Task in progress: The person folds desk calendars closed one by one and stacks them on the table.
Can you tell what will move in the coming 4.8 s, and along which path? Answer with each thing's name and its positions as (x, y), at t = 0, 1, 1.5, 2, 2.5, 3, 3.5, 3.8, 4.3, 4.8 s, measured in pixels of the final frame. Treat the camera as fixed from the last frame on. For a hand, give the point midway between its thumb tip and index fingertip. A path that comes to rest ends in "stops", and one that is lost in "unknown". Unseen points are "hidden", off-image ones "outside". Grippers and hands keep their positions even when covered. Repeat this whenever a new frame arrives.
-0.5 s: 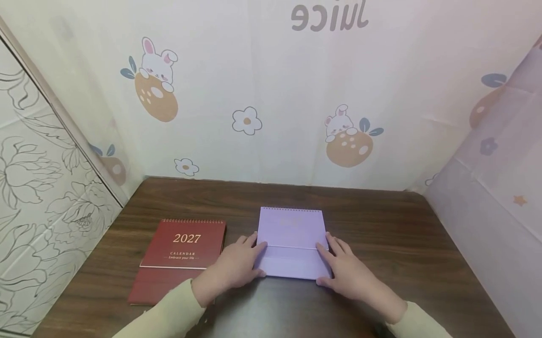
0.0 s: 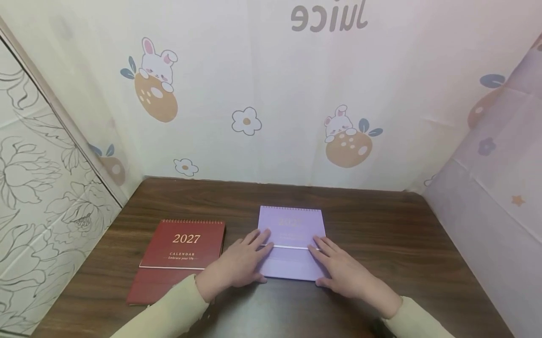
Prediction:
purple desk calendar: (291, 242) (291, 242) (291, 242) (291, 242) (291, 245) (292, 245) (291, 243) (288, 246) (268, 253) (237, 250)
left hand: (278, 262) (283, 266) (276, 252) (269, 239) (268, 240) (268, 238) (269, 233) (265, 232) (245, 238) (216, 234)
right hand: (322, 265) (320, 268) (328, 254) (337, 248) (334, 251) (334, 253) (334, 254) (333, 247) (313, 253) (283, 250)

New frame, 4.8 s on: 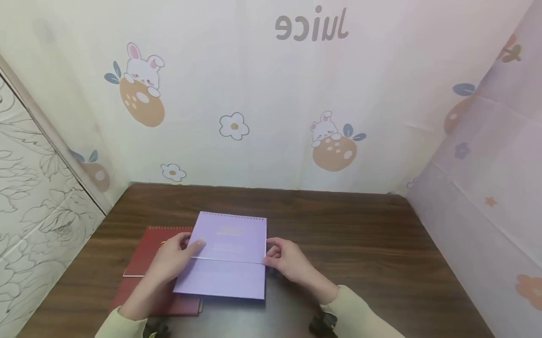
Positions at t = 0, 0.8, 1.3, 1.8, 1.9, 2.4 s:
purple desk calendar: (224, 254) (182, 265) (169, 271) stops
left hand: (203, 239) (158, 246) unknown
right hand: (271, 253) (228, 260) (214, 262) stops

